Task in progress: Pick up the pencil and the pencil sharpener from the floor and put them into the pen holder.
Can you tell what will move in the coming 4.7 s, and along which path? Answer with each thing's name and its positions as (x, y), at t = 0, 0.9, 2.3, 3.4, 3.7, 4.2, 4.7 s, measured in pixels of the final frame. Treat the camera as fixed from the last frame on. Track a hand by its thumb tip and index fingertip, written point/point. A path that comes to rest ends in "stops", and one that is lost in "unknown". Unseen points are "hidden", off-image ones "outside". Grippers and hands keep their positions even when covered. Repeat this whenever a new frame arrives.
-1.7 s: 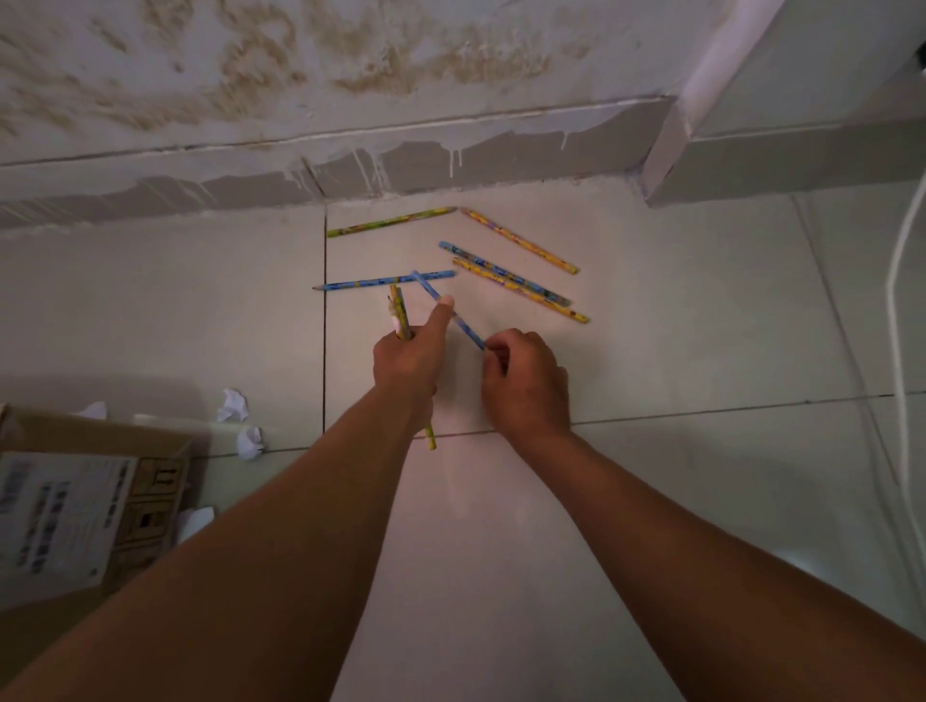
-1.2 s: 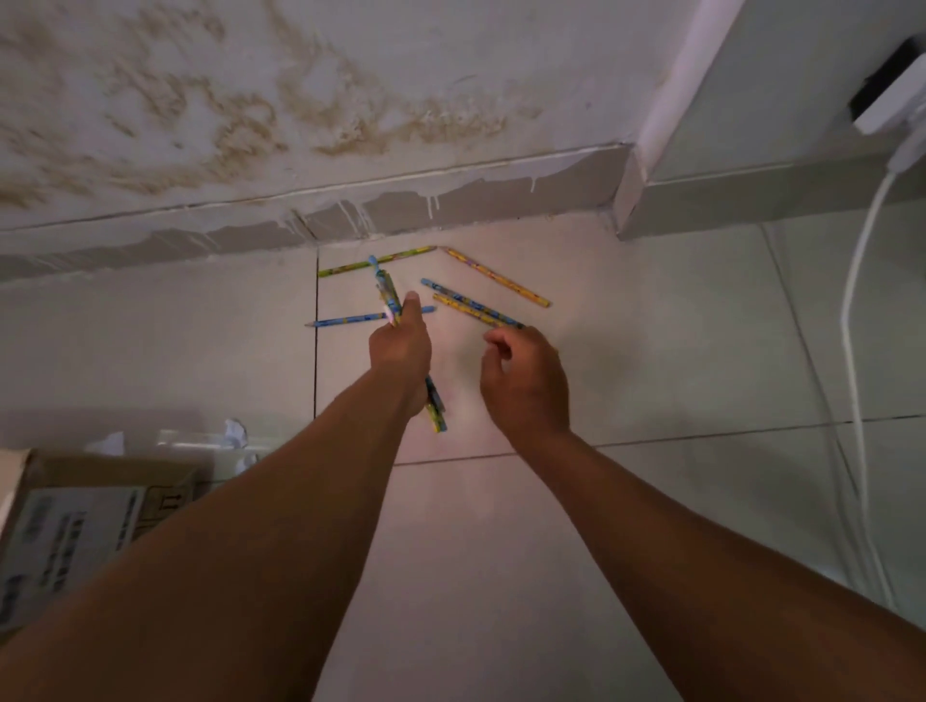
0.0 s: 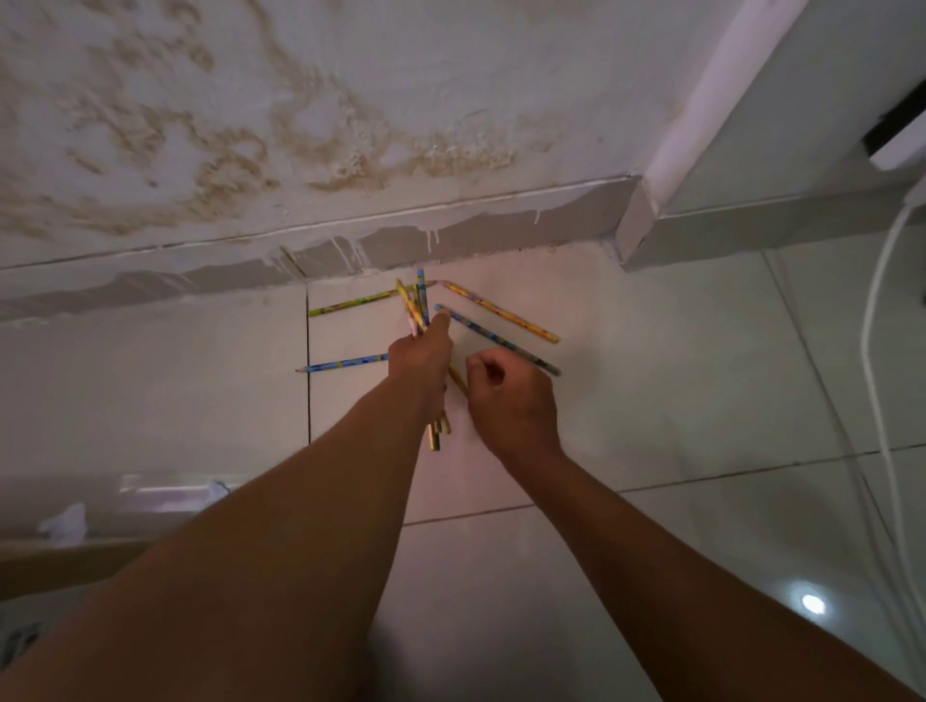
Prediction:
bunch of colorful pencils: (425, 362) (418, 349) (320, 390) (303, 386) (310, 385) (313, 368) (370, 305)
dark blue patterned pencil: (499, 340) (428, 328) hidden hidden hidden hidden hidden
blue patterned pencil: (363, 360) (363, 360) (347, 362) (327, 379) hidden hidden hidden
green patterned pencil: (372, 298) (372, 298) (372, 298) (372, 298) (371, 297) (318, 352) hidden
left hand: (446, 307)/(452, 341) (448, 284)/(447, 322) (326, 325)/(331, 362) (312, 337)/(313, 362) (310, 347)/(320, 363) (332, 295)/(332, 337) (387, 244)/(392, 284)
right hand: (475, 363)/(471, 375) (444, 353)/(442, 351) (380, 363)/(372, 358) (357, 346)/(351, 342) (388, 319)/(376, 291) (335, 347)/(331, 349) (470, 320)/(461, 308)

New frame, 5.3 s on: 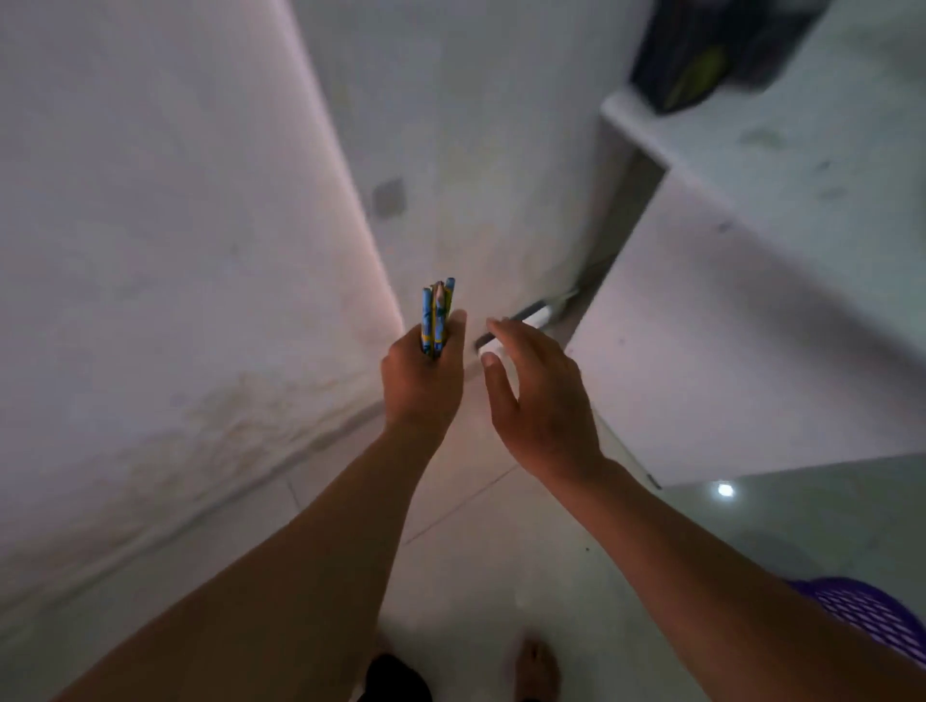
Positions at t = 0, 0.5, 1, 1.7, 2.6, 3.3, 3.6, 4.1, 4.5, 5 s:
bunch of colorful pencils: (435, 326) outside outside outside outside outside outside outside stops
left hand: (457, 308)/(451, 360) outside outside outside outside outside outside outside outside outside
right hand: (495, 352)/(494, 323) outside outside outside outside outside outside outside outside outside

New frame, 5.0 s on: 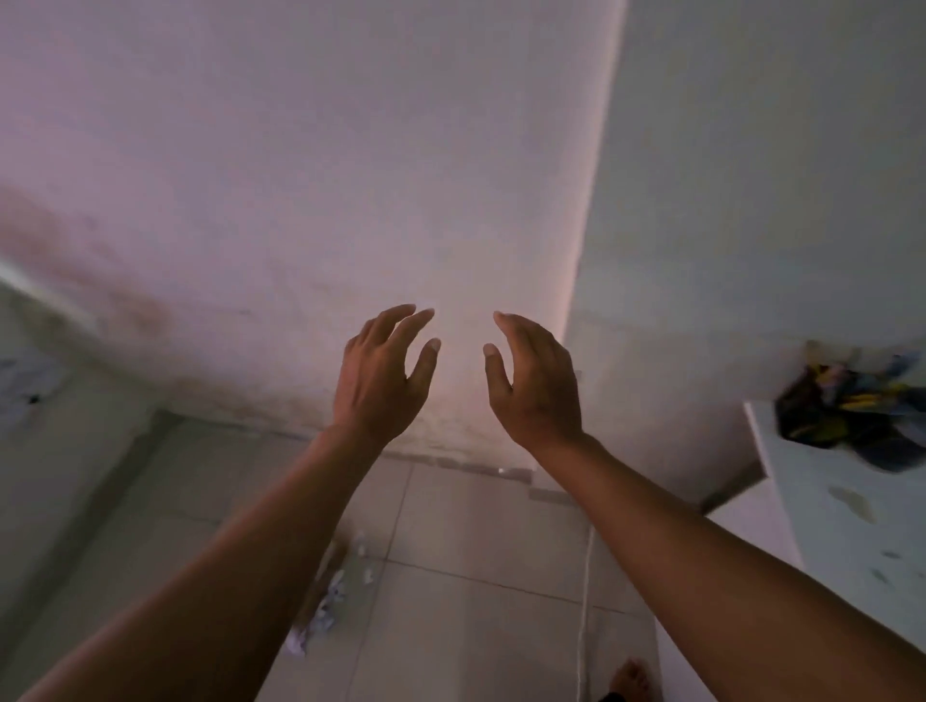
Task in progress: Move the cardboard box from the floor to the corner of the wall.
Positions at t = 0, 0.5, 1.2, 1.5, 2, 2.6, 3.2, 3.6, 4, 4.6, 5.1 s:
brown cardboard box: (321, 582) (321, 582) (321, 582) (321, 582) (321, 582) (317, 542) (284, 539) (183, 506) (51, 442) outside (19, 403)
left hand: (431, 344)/(424, 318) (112, 435)/(100, 401) (42, 402)/(44, 372) (49, 438)/(73, 407) (159, 523)/(166, 488) (234, 545)/(222, 520) (193, 541)/(184, 515) (32, 497)/(21, 469) outside outside outside
right hand: (491, 345)/(498, 318) (194, 412)/(209, 377) (105, 390)/(127, 364) (118, 437)/(150, 414) (197, 531)/(237, 516) (271, 561)/(305, 555) (233, 558)/(270, 549) (90, 509)/(142, 488) outside outside outside/(7, 317)

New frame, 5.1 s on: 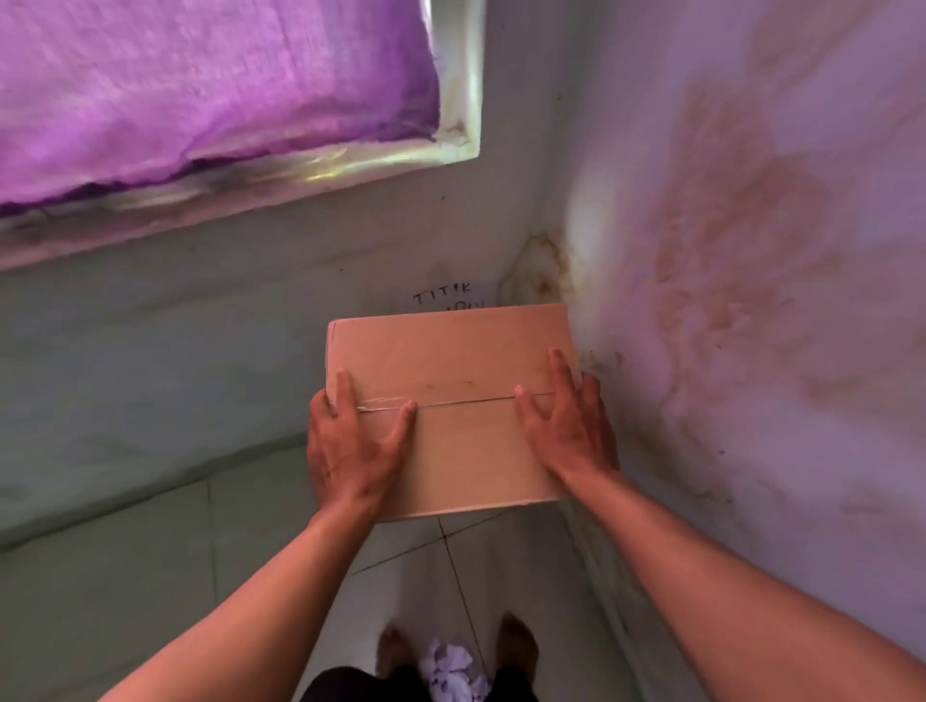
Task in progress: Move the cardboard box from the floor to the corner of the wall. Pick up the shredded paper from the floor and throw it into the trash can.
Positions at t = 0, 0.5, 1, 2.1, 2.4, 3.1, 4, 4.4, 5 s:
brown cardboard box: (457, 408) (457, 436) (462, 413) (464, 408) (473, 416) stops
left hand: (408, 402)/(340, 370) (428, 432)/(389, 417) (437, 422)/(408, 408) (446, 417)/(419, 400) (457, 433)/(441, 410) (509, 294)/(504, 244) (532, 558)/(595, 479) outside outside
right hand: (525, 386)/(560, 346) (497, 413)/(513, 388) (489, 402)/(502, 384) (481, 410)/(486, 395) (490, 427)/(494, 412) (554, 316)/(565, 282) (637, 688)/(731, 651) outside outside

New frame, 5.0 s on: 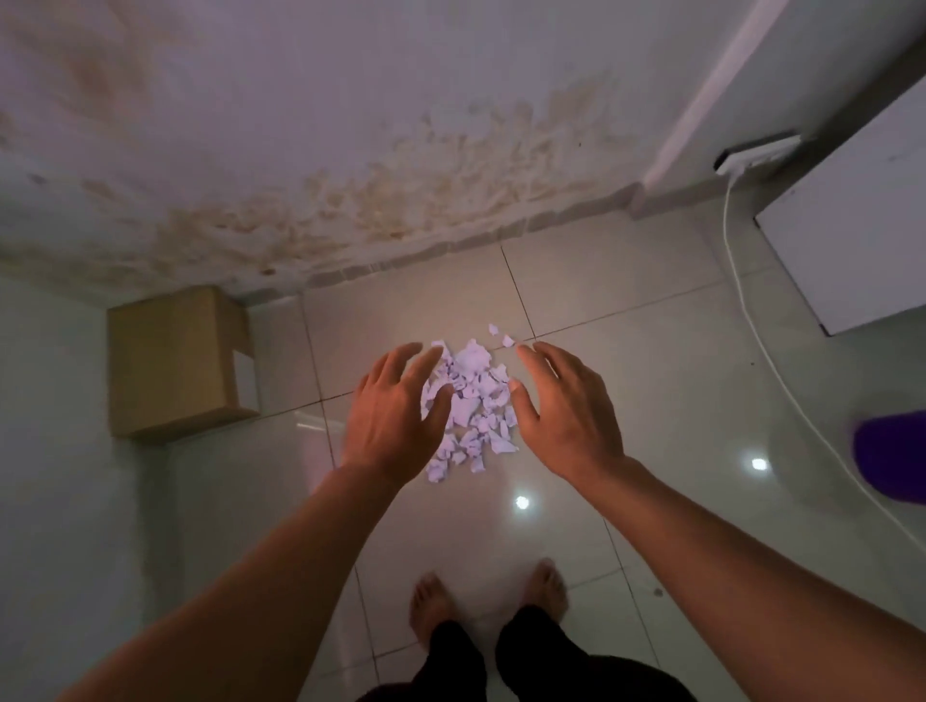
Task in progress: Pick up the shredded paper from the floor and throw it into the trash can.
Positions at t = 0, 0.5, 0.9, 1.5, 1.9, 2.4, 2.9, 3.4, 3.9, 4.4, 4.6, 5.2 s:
handful of white paper scraps: (450, 385) (450, 385) (450, 385) (449, 397) (452, 396) (457, 395) (459, 397) (458, 398) (466, 390) (549, 364) (701, 358) outside
handful of white paper scraps: (489, 394) (489, 394) (489, 394) (483, 406) (485, 408) (489, 408) (490, 408) (489, 409) (496, 403) (602, 392) (759, 415) outside
left hand: (448, 390)/(434, 349) (460, 403)/(458, 386) (463, 388)/(464, 364) (465, 414)/(457, 394) (460, 397)/(457, 384) (471, 397)/(463, 390) (470, 392)/(461, 390) (467, 385)/(462, 390) (468, 372)/(461, 380) (558, 341)/(541, 359) (702, 328)/(663, 349) outside
right hand: (517, 385)/(524, 350) (474, 407)/(484, 376) (457, 414)/(466, 381) (467, 417)/(477, 402) (471, 418)/(480, 402) (483, 407)/(483, 399) (487, 402)/(487, 401) (482, 401)/(487, 406) (494, 387)/(498, 398) (609, 363)/(619, 393) (771, 377)/(784, 422) outside

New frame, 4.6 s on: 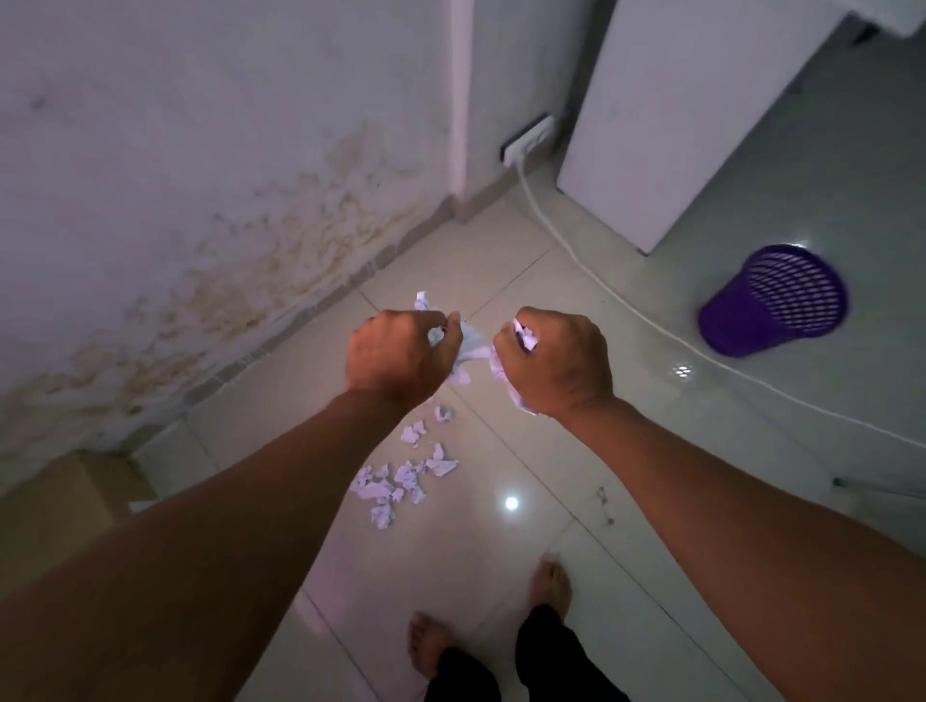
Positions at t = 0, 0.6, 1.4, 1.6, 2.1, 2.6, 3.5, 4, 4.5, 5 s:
handful of white paper scraps: (446, 339) outside outside outside (875, 235) (816, 263) outside hidden hidden hidden
handful of white paper scraps: (518, 359) outside outside outside (916, 247) (835, 280) outside hidden hidden hidden
left hand: (454, 313)/(446, 338) outside outside outside (860, 226)/(841, 241) (818, 251)/(792, 266) (899, 156)/(874, 150) (823, 96)/(788, 82) (562, 282)/(526, 257) (412, 365)/(391, 353)
right hand: (516, 327)/(536, 356) outside outside outside (913, 237)/(905, 252) (840, 265)/(825, 274) (925, 152)/(904, 152) (850, 86)/(824, 78) (618, 221)/(591, 204) (448, 324)/(433, 310)

